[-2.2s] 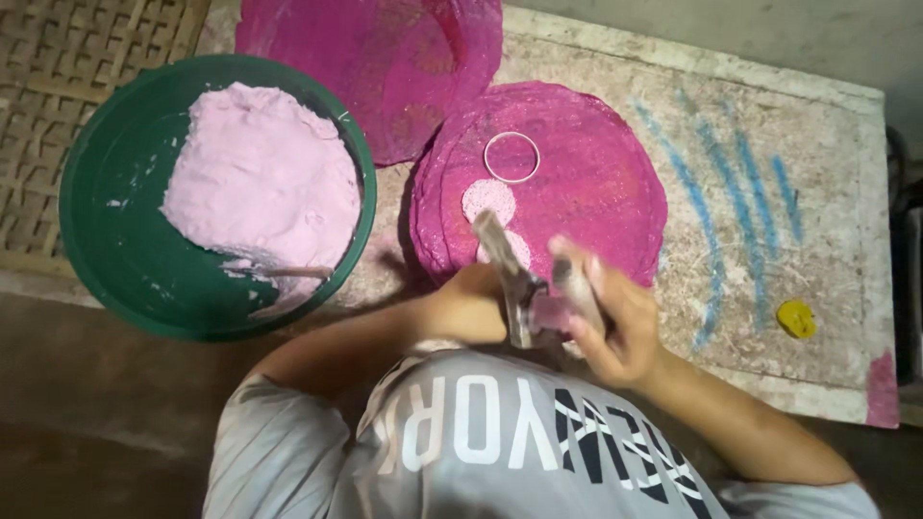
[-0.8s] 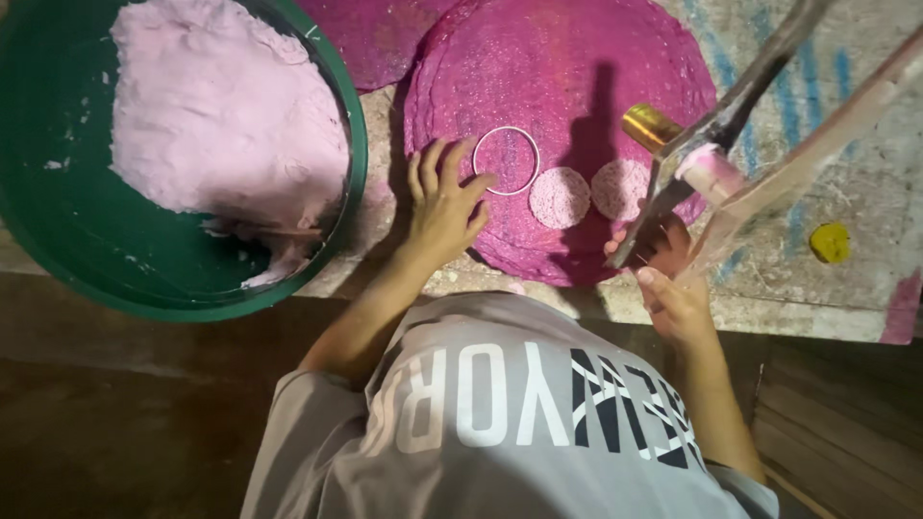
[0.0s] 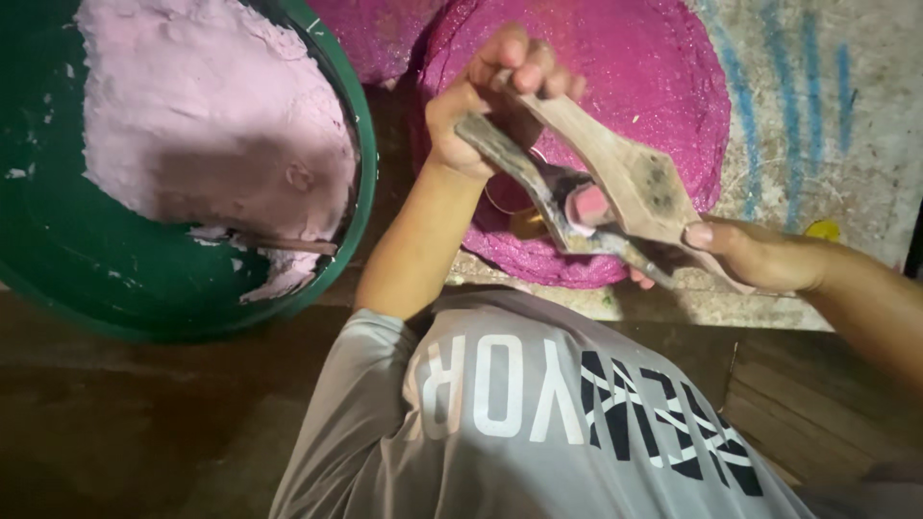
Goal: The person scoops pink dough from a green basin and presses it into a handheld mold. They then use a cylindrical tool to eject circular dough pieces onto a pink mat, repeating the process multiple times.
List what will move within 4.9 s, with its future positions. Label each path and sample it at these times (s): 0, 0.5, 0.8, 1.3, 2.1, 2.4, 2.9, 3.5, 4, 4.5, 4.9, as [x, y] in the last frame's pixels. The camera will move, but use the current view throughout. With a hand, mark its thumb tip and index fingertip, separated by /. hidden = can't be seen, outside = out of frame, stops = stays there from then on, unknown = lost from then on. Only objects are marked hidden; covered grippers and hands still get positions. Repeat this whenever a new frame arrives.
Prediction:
wooden dough press with brass cylinder: [603, 202] [541, 166] [560, 150] [529, 157] [552, 130] [564, 136] [667, 140] [737, 199] [739, 198] [735, 191] [704, 188]
thin white ring: [515, 182] [515, 182] [515, 182] [515, 182] [515, 182] [515, 182] [515, 182] [519, 183] [491, 97] [507, 143] [518, 159]
round magenta mesh mat: [577, 133] [577, 133] [577, 133] [577, 133] [577, 133] [577, 133] [577, 133] [577, 133] [580, 143] [612, 139] [612, 139]
left hand: [484, 90]/[511, 70] [380, 58]/[409, 70] [422, 42]/[446, 55] [398, 20]/[420, 47] outside/[458, 19] [473, 112]/[491, 114] [474, 213]/[499, 173] [520, 220]/[506, 131] [454, 106]/[401, 48] [500, 185]/[505, 175] [520, 193]/[523, 156]
right hand: [691, 231]/[629, 247] [598, 198]/[589, 235] [619, 183]/[614, 211] [576, 189]/[567, 215] [600, 162]/[591, 187] [621, 181]/[584, 172] [704, 219]/[656, 167] [746, 277]/[711, 211] [749, 283]/[705, 220] [748, 271]/[703, 208] [717, 260]/[670, 215]

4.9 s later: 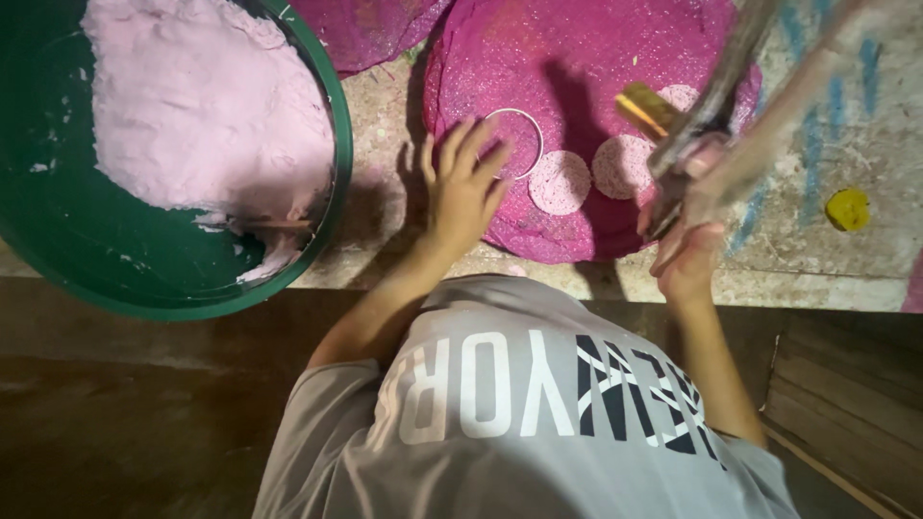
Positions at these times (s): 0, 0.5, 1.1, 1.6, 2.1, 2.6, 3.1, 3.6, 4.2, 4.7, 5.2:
wooden dough press with brass cylinder: [699, 159] [560, 113] [552, 107] [537, 122] [543, 94] [552, 90] [657, 122] [726, 173] [516, 242] [371, 515] outside
thin white ring: [509, 144] [506, 150] [506, 150] [506, 150] [506, 150] [506, 150] [506, 150] [495, 160] [500, 83] stops
left hand: [514, 178]/[513, 141] [402, 7]/[447, 38] [427, 15]/[445, 46] [418, 20]/[439, 52] outside/[443, 26] [441, 90]/[465, 96] [478, 177]/[494, 140] [500, 198]/[479, 104] [560, 264]/[567, 209] [342, 458]/[372, 422] [52, 458]/[88, 386]
right hand: [714, 232]/[668, 190] [610, 134]/[621, 185] [593, 129]/[611, 129] [583, 133]/[597, 168] [587, 111]/[595, 134] [601, 110]/[606, 144] [684, 169]/[634, 178] [729, 231]/[678, 212] [608, 317]/[666, 264] outside/[484, 468] [165, 167]/[33, 164]

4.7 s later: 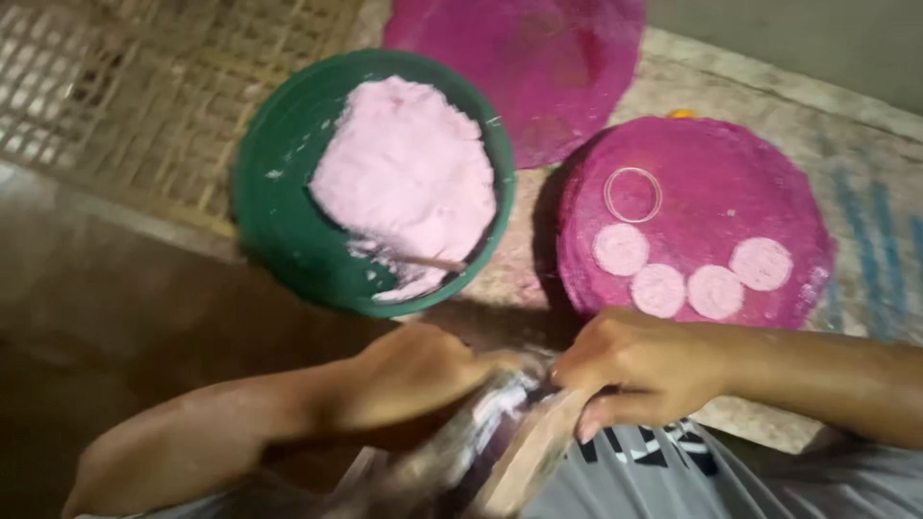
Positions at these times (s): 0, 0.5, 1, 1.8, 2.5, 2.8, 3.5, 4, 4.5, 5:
wooden dough press with brass cylinder: [498, 432] [315, 255] [276, 241] [275, 231] [370, 238] [337, 235] [312, 228] [298, 194] [294, 182] [289, 174]
wooden-handled spatula: [418, 259] [418, 259] [394, 235] [453, 259] [424, 208] [396, 228] [374, 204] [342, 177] [382, 196] [432, 195]
left hand: [480, 386]/[506, 368] [319, 306]/[356, 268] [313, 223]/[257, 196] [307, 217]/[248, 185] [391, 235]/[372, 195] [370, 243]/[356, 208] [352, 229]/[327, 188] [316, 190]/[281, 157] [299, 180]/[234, 133] [273, 158]/[243, 117]
right hand: [593, 443]/[599, 415] [465, 151]/[430, 126] [427, 258]/[423, 244] [479, 262]/[449, 262] [433, 227]/[421, 205] [453, 240]/[433, 224] [408, 226]/[402, 211] [389, 231]/[345, 190] [399, 230]/[387, 201] [453, 203]/[425, 195]

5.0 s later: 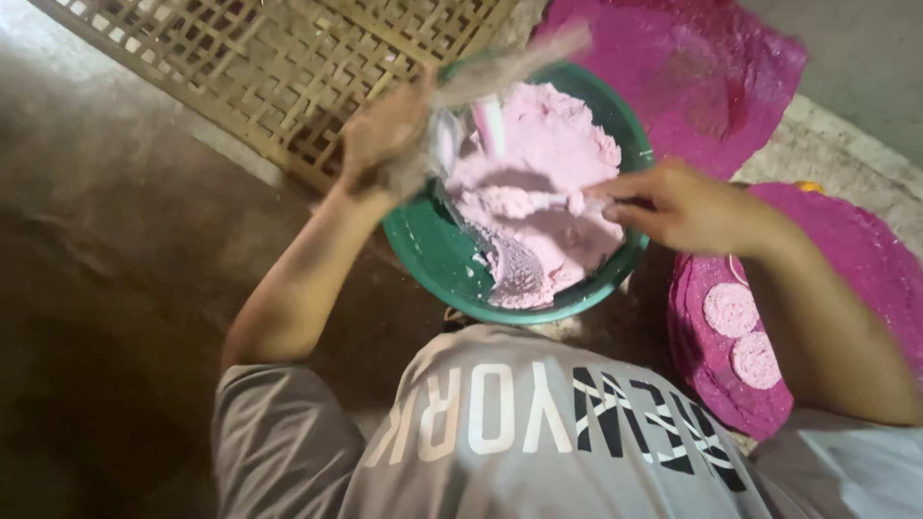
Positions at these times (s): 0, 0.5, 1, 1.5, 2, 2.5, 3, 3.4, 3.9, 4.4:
wooden dough press with brass cylinder: [440, 137] [630, 262] [707, 378] [837, 391] [880, 373] [823, 327] [779, 281] [796, 277] [785, 288] [800, 278]
round magenta mesh mat: [800, 310] [800, 310] [800, 310] [800, 310] [776, 307] [815, 302] stops
wooden-handled spatula: [555, 200] [543, 243] stops
left hand: [431, 117]/[424, 70] [593, 305]/[609, 297] [691, 413]/[717, 394] [751, 280]/[773, 239] [658, 289]/[651, 261] [782, 176]/[854, 191] [706, 161]/[725, 186] [730, 167]/[737, 185] [729, 167]/[737, 189] [748, 157]/[750, 181]
right hand: [606, 217]/[576, 200] [786, 229]/[742, 150] [732, 413]/[750, 381] [867, 490]/[779, 420] [902, 457]/[826, 392] [882, 365]/[796, 382] [832, 312]/[793, 358] [837, 304]/[811, 329] [823, 311]/[803, 361] [829, 302]/[806, 341]

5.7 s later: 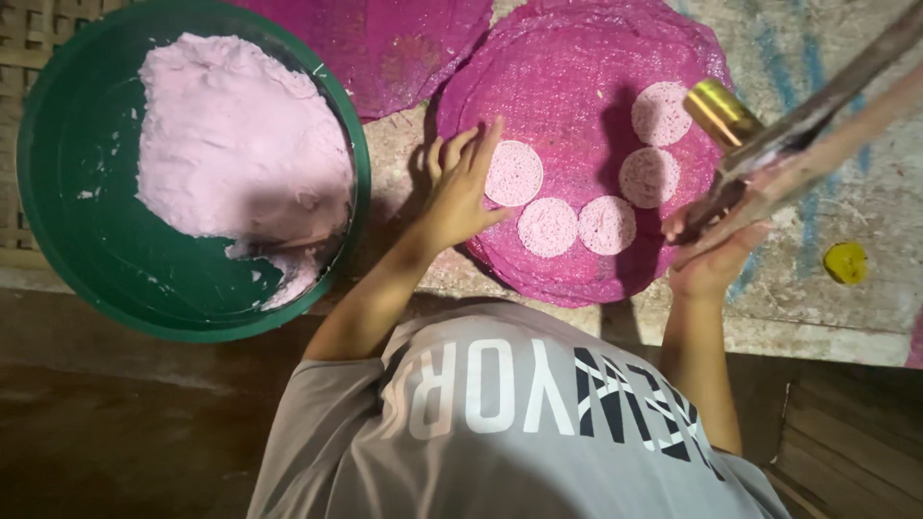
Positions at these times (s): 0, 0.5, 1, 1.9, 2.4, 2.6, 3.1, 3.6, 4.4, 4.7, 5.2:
wooden dough press with brass cylinder: [764, 166] [791, 192] [517, 356] [102, 334] [95, 307] [84, 317] [100, 281] [108, 272] [77, 244] [39, 239] [136, 222]
thin white ring: [511, 173] [531, 124] [510, 81] stops
wooden-handled spatula: [281, 247] [281, 247] [281, 247] [281, 247] [242, 233] [245, 234] [251, 235] [271, 211] [91, 183] [226, 223] [234, 185]
left hand: [514, 213]/[494, 119] [532, 173]/[507, 61] [531, 352]/[529, 336] [141, 381]/[170, 355] [124, 281]/[55, 278] [108, 277]/[29, 274] [138, 253]/[108, 247] [131, 247]/[80, 234] [103, 237]/[18, 212] [69, 222]/outside [148, 219]/[61, 201]
right hand: [774, 233]/[718, 195] [783, 262]/[750, 207] [571, 321]/[575, 269] [118, 156]/[37, 171] [303, 219]/[282, 199] [252, 241]/[235, 225] [306, 245]/[310, 233] [311, 215]/[283, 211] [208, 230]/[123, 201] [266, 248]/[225, 222] [197, 223]/[207, 200]

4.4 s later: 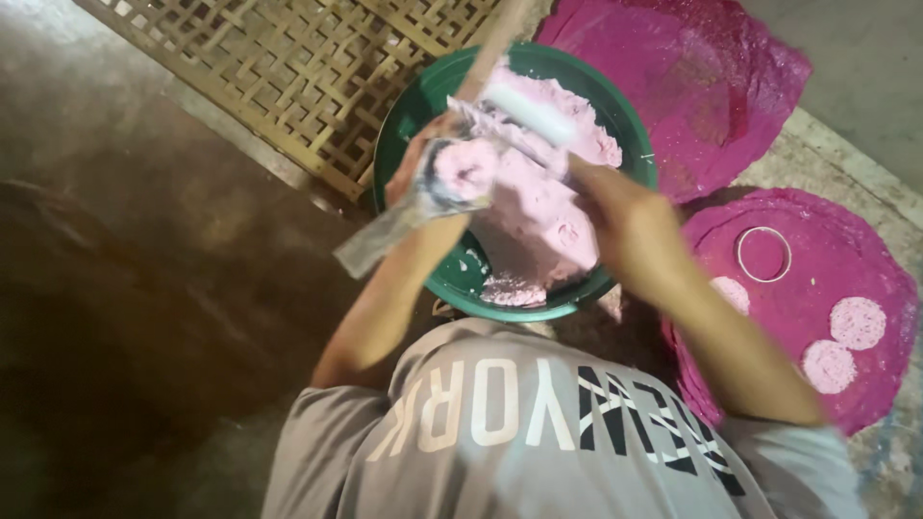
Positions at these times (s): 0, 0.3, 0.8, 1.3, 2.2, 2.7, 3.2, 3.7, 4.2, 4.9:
wooden dough press with brass cylinder: [459, 166] [441, 149] [488, 177] [450, 192] [435, 157] [595, 232] [702, 404] [838, 381] [908, 388] [901, 364]
thin white ring: [763, 255] [763, 255] [763, 255] [763, 255] [763, 255] [763, 255] [763, 255] [763, 255] [763, 255] [739, 300]
round magenta mesh mat: [800, 310] [800, 310] [800, 310] [800, 310] [800, 310] [800, 310] [800, 310] [800, 310] [756, 322] [774, 306]
wooden-handled spatula: [526, 143] [515, 213] [567, 195] [543, 206] [485, 212] [495, 228] [503, 243] stops
left hand: [471, 172]/[457, 130] [463, 152]/[440, 119] [490, 180]/[471, 139] [489, 209]/[484, 169] [459, 157]/[451, 116] [545, 284]/[562, 277] [649, 407]/[680, 385] [719, 360]/[765, 341] [673, 267]/[659, 239] [684, 343]/[711, 333]
right hand: [589, 209]/[576, 163] [554, 244]/[540, 212] [579, 201]/[572, 193] [617, 227]/[610, 208] [517, 243]/[505, 217] [736, 211]/[731, 122] [769, 477]/[790, 454] [875, 515]/[807, 384] [897, 495]/[850, 401] [897, 460]/[852, 383]

